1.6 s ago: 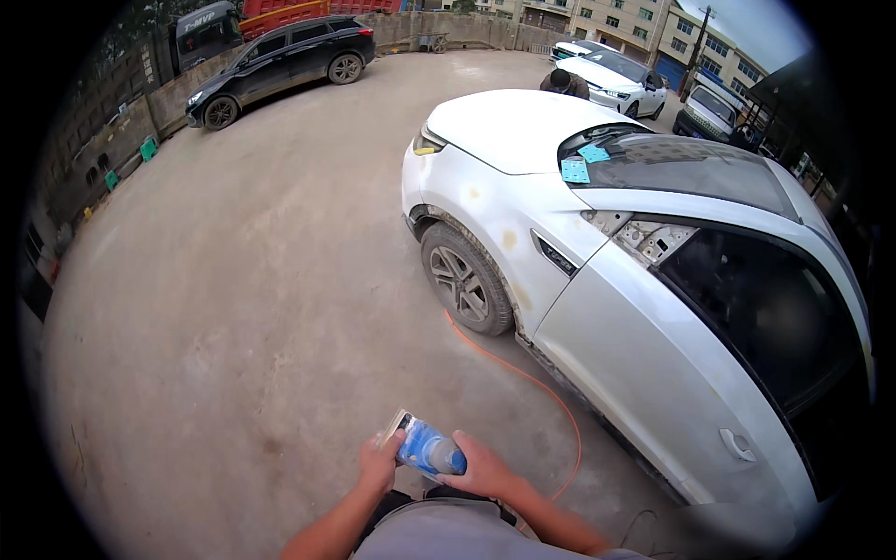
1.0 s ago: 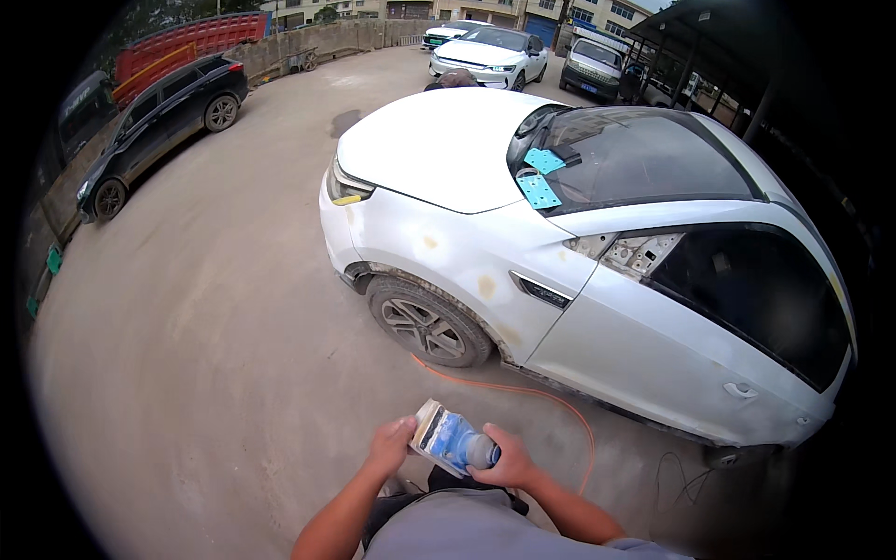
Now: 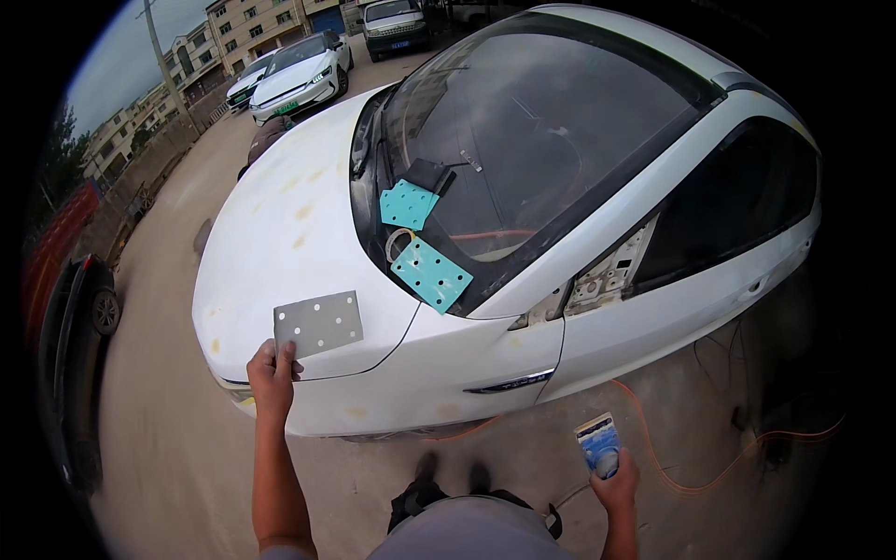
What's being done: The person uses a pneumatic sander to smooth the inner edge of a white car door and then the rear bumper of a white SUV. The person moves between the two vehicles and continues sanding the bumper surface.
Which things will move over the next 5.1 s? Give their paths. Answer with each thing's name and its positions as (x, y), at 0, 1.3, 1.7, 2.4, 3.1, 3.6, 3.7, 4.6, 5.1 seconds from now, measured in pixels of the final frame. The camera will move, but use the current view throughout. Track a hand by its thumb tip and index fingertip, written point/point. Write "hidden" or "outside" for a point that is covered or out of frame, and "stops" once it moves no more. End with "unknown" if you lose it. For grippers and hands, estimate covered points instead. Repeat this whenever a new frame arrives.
blue pneumatic sander with hose: (599, 445) (538, 545) (588, 552) hidden hidden hidden hidden hidden hidden
worn perforated sandpaper sheet: (318, 323) (360, 262) hidden hidden hidden hidden hidden hidden hidden
teal perforated sandpaper sheet: (407, 204) (413, 199) (422, 233) outside (774, 512) (820, 470) (826, 476) hidden hidden
left hand: (289, 343)/(293, 355) (388, 206)/(405, 168) (417, 260)/(418, 210) (678, 552)/outside (777, 501)/(776, 504) (823, 463)/(819, 463) (829, 469)/(825, 469) unknown
right hand: (596, 473)/(617, 452) (507, 557)/outside outside unknown

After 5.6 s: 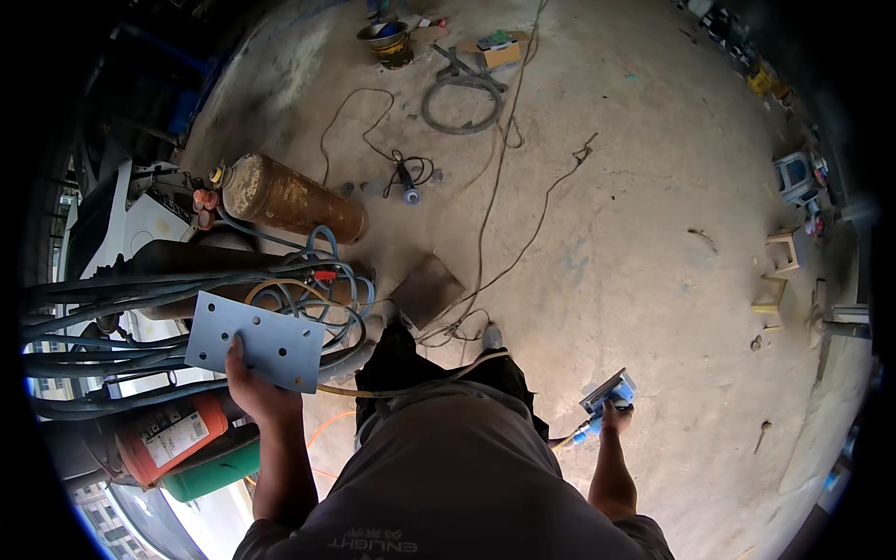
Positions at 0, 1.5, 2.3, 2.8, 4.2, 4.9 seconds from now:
blue pneumatic sander with hose: (610, 396) (607, 205) (670, 69) (599, 29) hidden outside
teal perforated sandpaper sheet: (256, 343) outside (472, 231) (500, 53) outside outside
left hand: (234, 339)/(245, 319) outside (465, 233)/(476, 248) (493, 56)/(501, 53) outside outside
right hand: (607, 399)/(627, 401) (594, 211)/(629, 216) (668, 67)/(676, 67) (606, 32)/(608, 22) (668, 18)/(669, 19) outside

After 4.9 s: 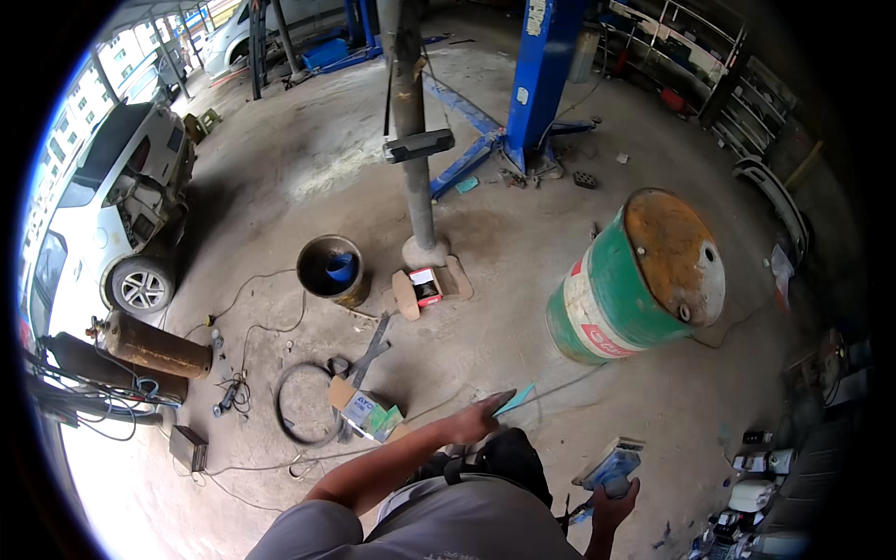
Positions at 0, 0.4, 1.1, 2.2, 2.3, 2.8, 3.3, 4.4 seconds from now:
blue pneumatic sander with hose: (613, 468) (620, 302) (568, 95) (517, 31) (508, 27) (427, 42) (337, 24) (270, 11)
teal perforated sandpaper sheet: (514, 400) (551, 294) (545, 89) (505, 27) (494, 27) (417, 45) (330, 29) (266, 10)
left hand: (501, 429)/(514, 400) (549, 283)/(566, 297) (544, 82)/(552, 98) (506, 24)/(508, 33) (497, 24)/(499, 33) (420, 45)/(421, 49) (348, 34)/(337, 41) (249, 81)/(246, 83)
right hand: (599, 489)/(631, 481) (618, 329)/(643, 301) (579, 110)/(584, 92) (527, 38)/(526, 26) (516, 34)/(515, 21) (431, 41)/(435, 38) (341, 19)/(339, 21) (271, 11)/(267, 11)

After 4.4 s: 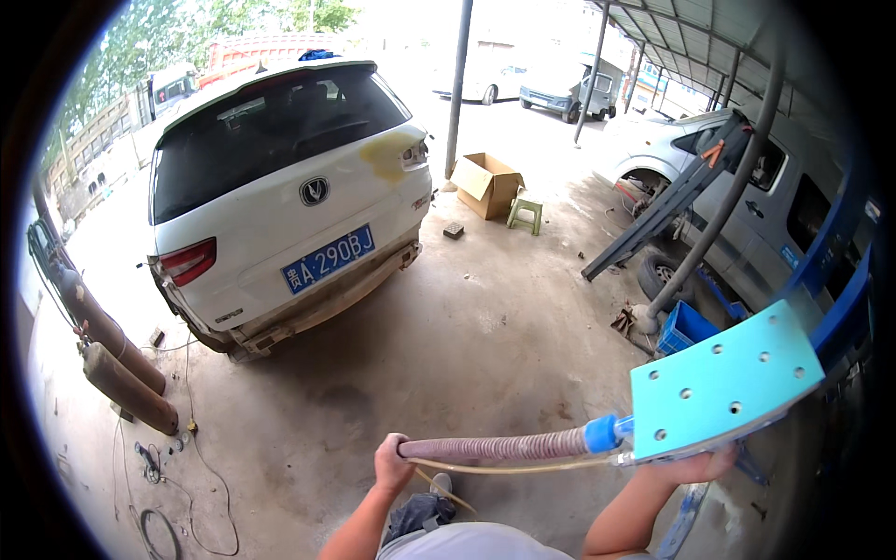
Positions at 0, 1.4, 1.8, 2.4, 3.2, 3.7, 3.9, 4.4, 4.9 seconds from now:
blue pneumatic sander with hose: (717, 420) (405, 168) (409, 163) (398, 149) (391, 146) (378, 148) (396, 144) (401, 153) (410, 149)
left hand: (417, 450)/(408, 443) (439, 199)/(433, 192) (442, 190)/(440, 192) (434, 171)/(431, 172) (411, 164)/(413, 169) (407, 165)/(412, 170) (421, 163)/(423, 169) (413, 175)/(412, 179) (414, 167)/(413, 170)
right hand: (712, 437)/(718, 390) (407, 162)/(418, 153) (421, 144)/(416, 151) (403, 136)/(403, 140) (395, 132)/(396, 140) (381, 138)/(380, 141) (402, 132)/(402, 139) (411, 144)/(411, 147) (423, 141)/(417, 148)

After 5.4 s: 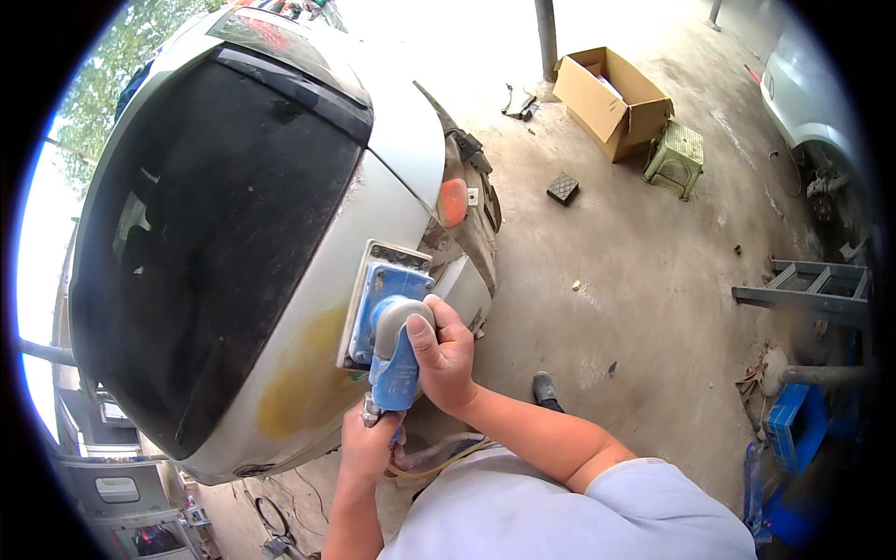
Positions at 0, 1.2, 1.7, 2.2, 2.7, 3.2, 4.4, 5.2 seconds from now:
blue pneumatic sander with hose: (391, 318) (393, 312) (393, 318) (392, 312) (374, 337) (328, 329) (272, 397) (271, 385)
left hand: (400, 418)/(399, 423) (421, 401)/(421, 411) (413, 402)/(411, 415) (409, 401)/(409, 414) (389, 416)/(391, 431) (354, 403)/(347, 415) (288, 419)/(281, 422) (286, 421)/(268, 424)
right hand: (403, 327)/(407, 330) (421, 305)/(410, 315) (419, 306)/(423, 289) (424, 286)/(422, 271) (398, 322)/(404, 301) (356, 310)/(315, 298) (290, 416)/(284, 422) (273, 425)/(253, 416)

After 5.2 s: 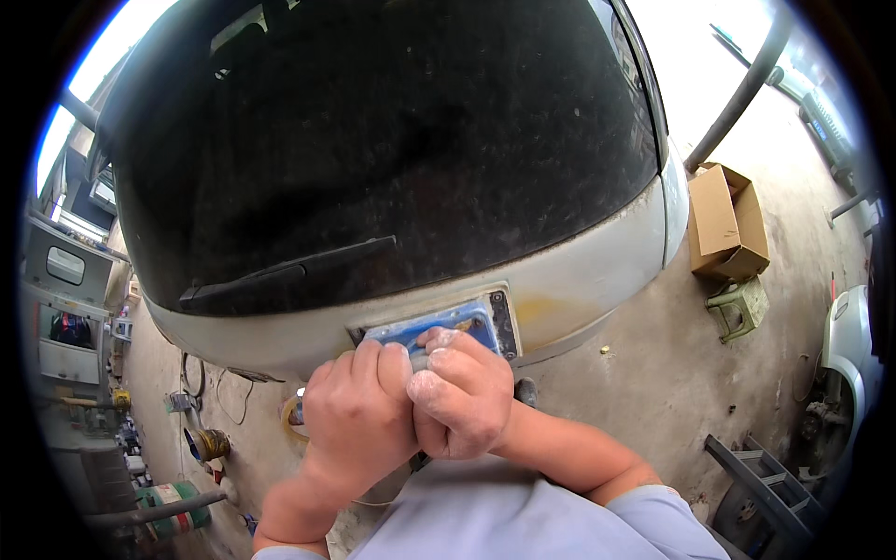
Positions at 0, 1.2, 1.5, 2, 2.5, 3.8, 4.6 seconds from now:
blue pneumatic sander with hose: (437, 339) (509, 337) (521, 316) (542, 331) (560, 301) (416, 371) (362, 350)
left hand: (418, 385)/(393, 380) (480, 390)/(470, 390) (499, 368)/(485, 368) (519, 384)/(512, 386) (550, 350)/(542, 350) (414, 408)/(403, 405) (363, 387)/(352, 382)
right hand: (412, 390)/(407, 376) (498, 391)/(502, 382) (528, 357)/(534, 369) (561, 367)/(566, 382) (582, 338)/(588, 343) (465, 425)/(463, 412) (382, 376)/(373, 379)

